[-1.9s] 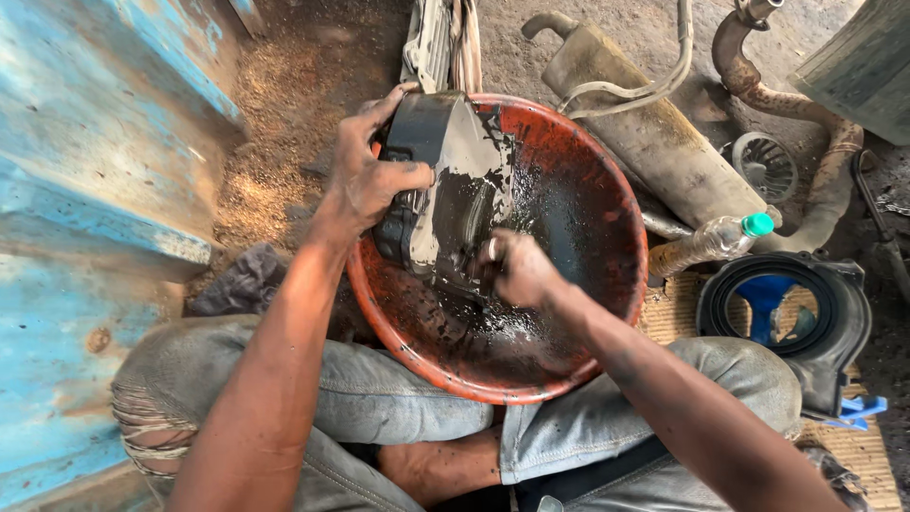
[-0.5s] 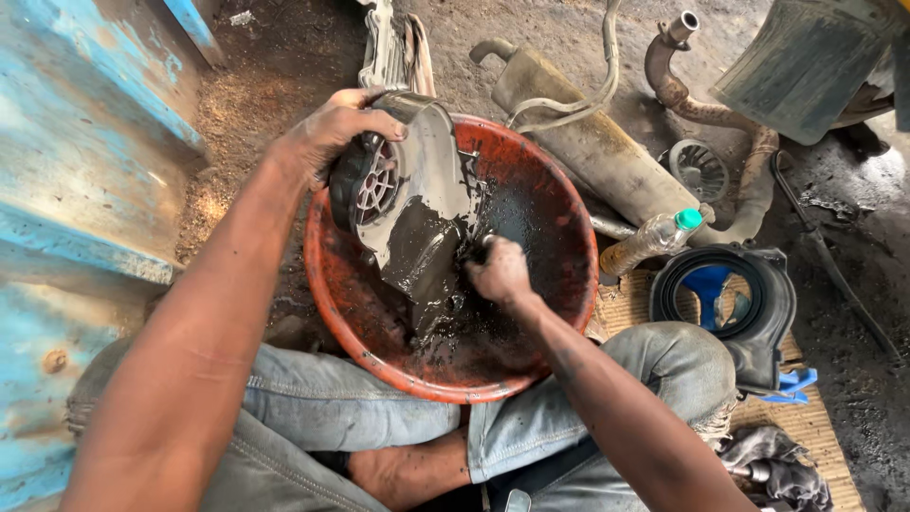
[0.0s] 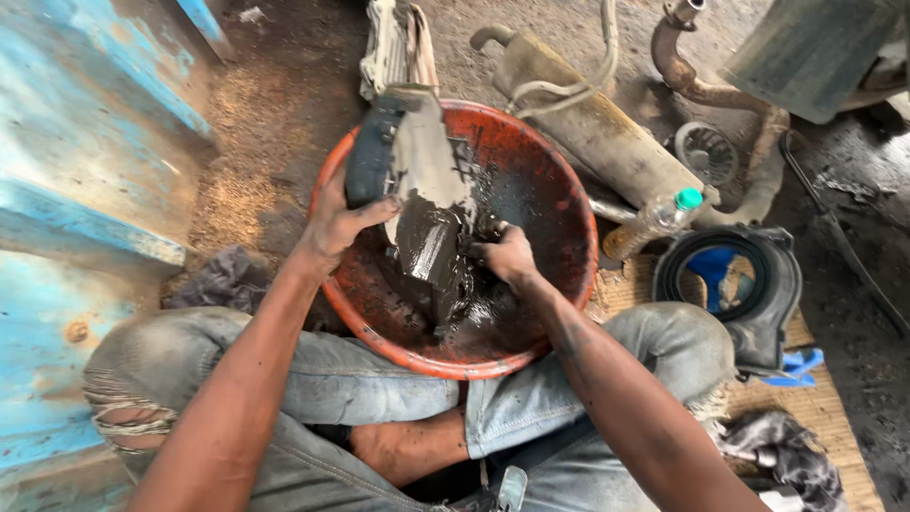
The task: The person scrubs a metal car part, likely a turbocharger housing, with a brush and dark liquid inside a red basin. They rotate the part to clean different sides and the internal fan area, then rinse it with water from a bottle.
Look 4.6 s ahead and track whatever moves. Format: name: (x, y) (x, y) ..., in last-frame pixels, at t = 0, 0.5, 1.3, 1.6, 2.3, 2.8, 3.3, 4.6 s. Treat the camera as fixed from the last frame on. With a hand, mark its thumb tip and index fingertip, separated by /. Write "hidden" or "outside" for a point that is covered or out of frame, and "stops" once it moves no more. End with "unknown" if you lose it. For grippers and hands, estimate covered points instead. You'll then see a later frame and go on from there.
black engine cover with round grille: (418, 203) (415, 210) (416, 193) (419, 187) (419, 187) stops
small dark scrubber: (483, 238) (510, 234) (442, 262) (448, 272) (455, 214) (443, 234) hidden (434, 201)
left hand: (402, 205)/(384, 138) (420, 211)/(387, 149) (420, 184)/(406, 129) (419, 181)/(408, 130) (415, 184)/(410, 129) (413, 179)/(409, 127) (409, 183)/(404, 127) (408, 176)/(405, 120)
right hand: (472, 246)/(485, 238) (512, 227)/(498, 225) (437, 269)/(434, 261) (450, 276)/(458, 268) (459, 232)/(444, 215) (455, 235)/(453, 228) (448, 253)/(447, 254) (433, 213)/(428, 206)

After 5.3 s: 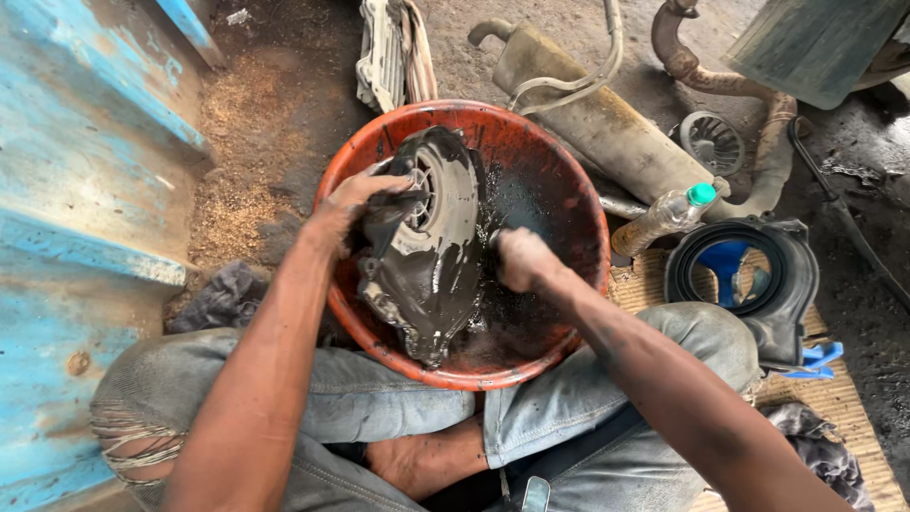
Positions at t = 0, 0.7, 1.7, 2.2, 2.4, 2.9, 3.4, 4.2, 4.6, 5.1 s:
small dark scrubber: (491, 256) (484, 181) (465, 154) (476, 176) (477, 177) (488, 180) (484, 192) (422, 208) (412, 226) (447, 252)
left hand: (403, 180)/(412, 172) (424, 182)/(431, 186) (424, 187)/(433, 186) (421, 190)/(431, 194) (418, 187)/(429, 196) (419, 187)/(428, 190) (419, 194)/(427, 194) (404, 175)/(421, 193) stops
right hand: (505, 266)/(498, 254) (485, 220)/(469, 203) (478, 190)/(467, 170) (483, 204)/(480, 202) (480, 203)/(474, 191) (486, 215)/(481, 203) (490, 217)/(484, 203) (422, 220)/(414, 199) (415, 236)/(413, 226) (454, 262)/(440, 260)

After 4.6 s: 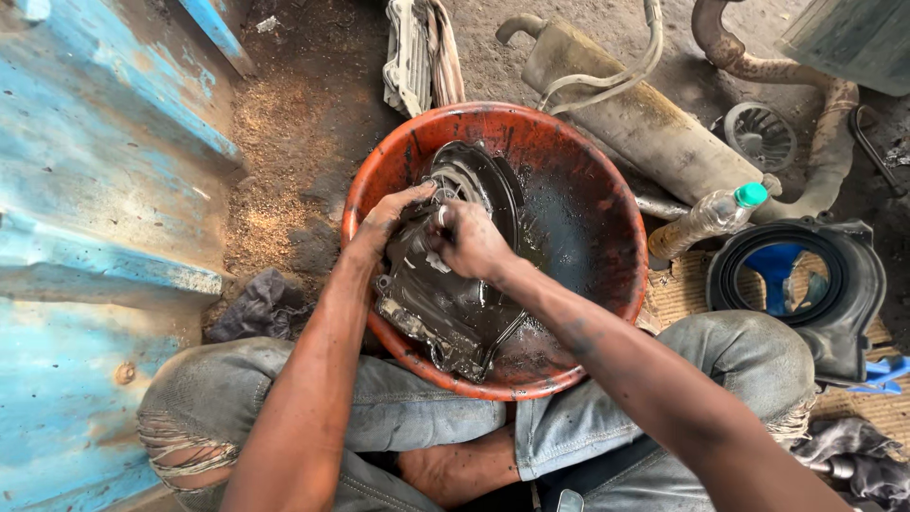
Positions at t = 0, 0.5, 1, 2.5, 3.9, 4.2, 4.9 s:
small dark scrubber: (435, 232) (471, 257) (467, 256) (487, 230) (485, 174) (487, 165) (476, 168)
right hand: (438, 241)/(436, 232) (478, 267)/(464, 265) (475, 259)/(470, 254) (490, 242)/(484, 233) (488, 185)/(479, 169) (483, 171)/(486, 163) (478, 194)/(483, 167)

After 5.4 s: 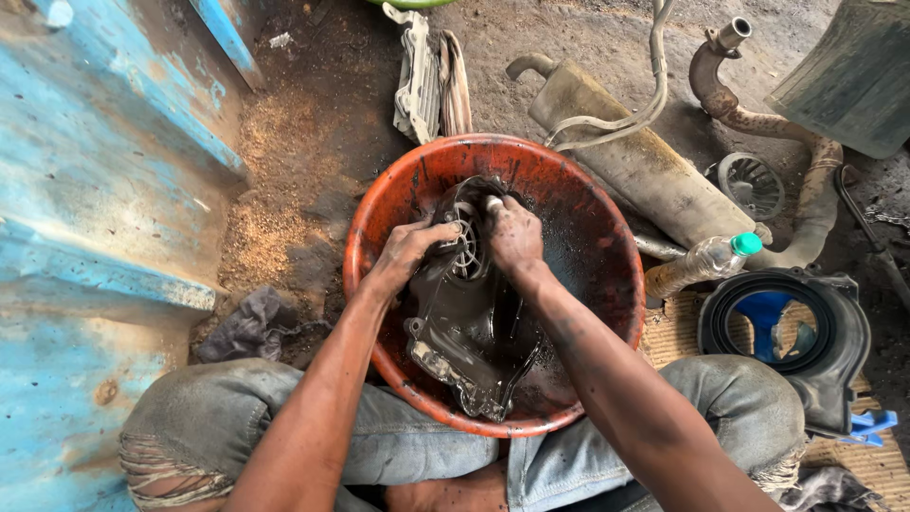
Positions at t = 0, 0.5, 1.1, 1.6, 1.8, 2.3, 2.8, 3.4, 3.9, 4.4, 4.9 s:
black engine cover with round grille: (471, 296) (467, 295) (464, 271) (440, 227) (448, 219) (485, 253) (482, 254) (482, 257) (483, 262) (496, 263) (492, 270)
small dark scrubber: (486, 203) (488, 211) (571, 238) (531, 272) (541, 285) (440, 235) (455, 253) (457, 269) (468, 280) (446, 255) (452, 262)
left hand: (452, 229)/(460, 232) (447, 228)/(459, 230) (422, 238)/(432, 211) (365, 227)/(357, 185) (388, 226)/(383, 189) (426, 221)/(427, 208) (427, 202)/(427, 198) (432, 220)/(428, 211) (415, 204)/(435, 214) (406, 201)/(446, 217) (407, 201)/(440, 216)
right hand: (498, 217)/(495, 211) (494, 217)/(494, 216) (569, 235)/(569, 225) (538, 287)/(538, 265) (560, 301)/(562, 291) (448, 241)/(439, 225) (465, 275)/(450, 252) (454, 284)/(438, 273) (472, 288)/(476, 285) (450, 264)/(438, 245) (443, 274)/(443, 259)

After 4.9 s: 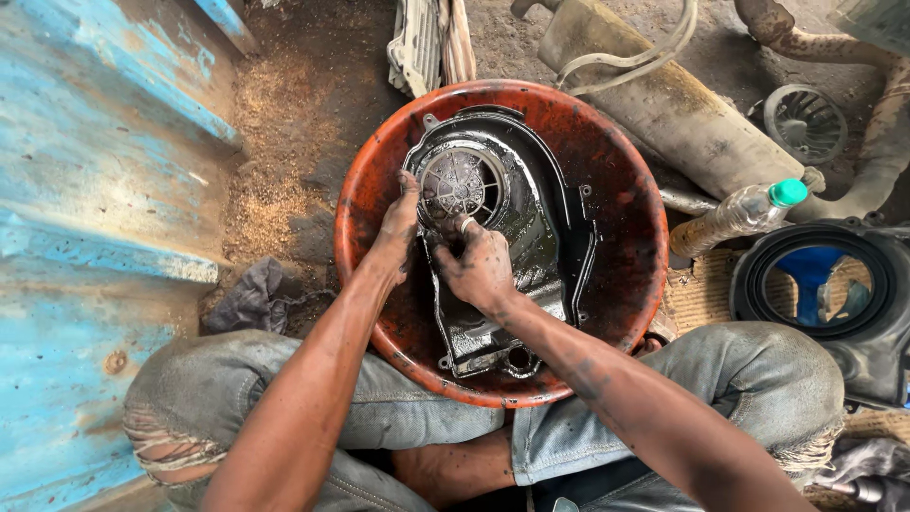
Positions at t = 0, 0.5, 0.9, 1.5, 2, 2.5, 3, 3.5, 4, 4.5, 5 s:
black engine cover with round grille: (498, 239) (495, 242) (493, 246) (480, 236) (484, 220) (483, 221) (484, 218) (489, 217) (472, 215) (468, 210) (442, 173)
small dark scrubber: (451, 233) (455, 234) (457, 235) (447, 279) (477, 327) (469, 350) (475, 356) (482, 354) (533, 289) (540, 281) (550, 237)
left hand: (401, 170)/(443, 184) (396, 175)/(434, 197) (395, 176)/(438, 195) (380, 175)/(424, 181) (405, 176)/(407, 173) (401, 173)/(390, 180) (408, 172)/(388, 181) (411, 172)/(394, 178) (402, 168)/(405, 169) (398, 162)/(396, 163) (385, 155)/(323, 148)
right hand: (442, 245)/(442, 230) (435, 241)/(441, 246) (441, 247)/(448, 233) (452, 304)/(447, 260) (500, 343)/(475, 331) (494, 366)/(470, 355) (503, 365)/(480, 360) (510, 366)/(479, 350) (549, 300)/(522, 294) (551, 292)/(534, 285) (556, 256)/(557, 242)

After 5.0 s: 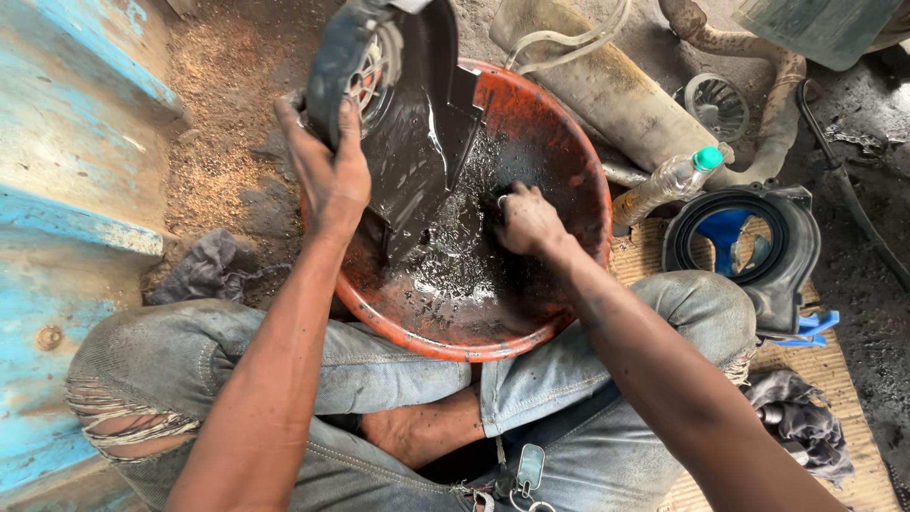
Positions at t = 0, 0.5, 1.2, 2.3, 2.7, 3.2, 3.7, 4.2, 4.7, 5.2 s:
black engine cover with round grille: (402, 128) (405, 135) (434, 168) (448, 181) stops
small dark scrubber: (498, 206) (485, 261) (523, 216) (530, 222) (535, 222) (536, 220) (532, 222) (516, 257) (500, 252) (516, 216)
left hand: (348, 101)/(275, 98) (336, 110)/(286, 117) (368, 132)/(335, 139) (387, 148)/(356, 153) (388, 149)/(357, 155) (389, 150)/(358, 154) (391, 149)/(358, 153) (392, 149)/(354, 157) (377, 170)/(350, 156) (376, 159)/(365, 160)
right hand: (504, 223)/(505, 211) (505, 265)/(496, 248) (525, 221)/(516, 215) (542, 233)/(521, 224) (548, 231)/(532, 218) (551, 232)/(548, 220) (539, 236)/(540, 221) (532, 263)/(517, 260) (506, 268)/(505, 250) (507, 228)/(500, 219)

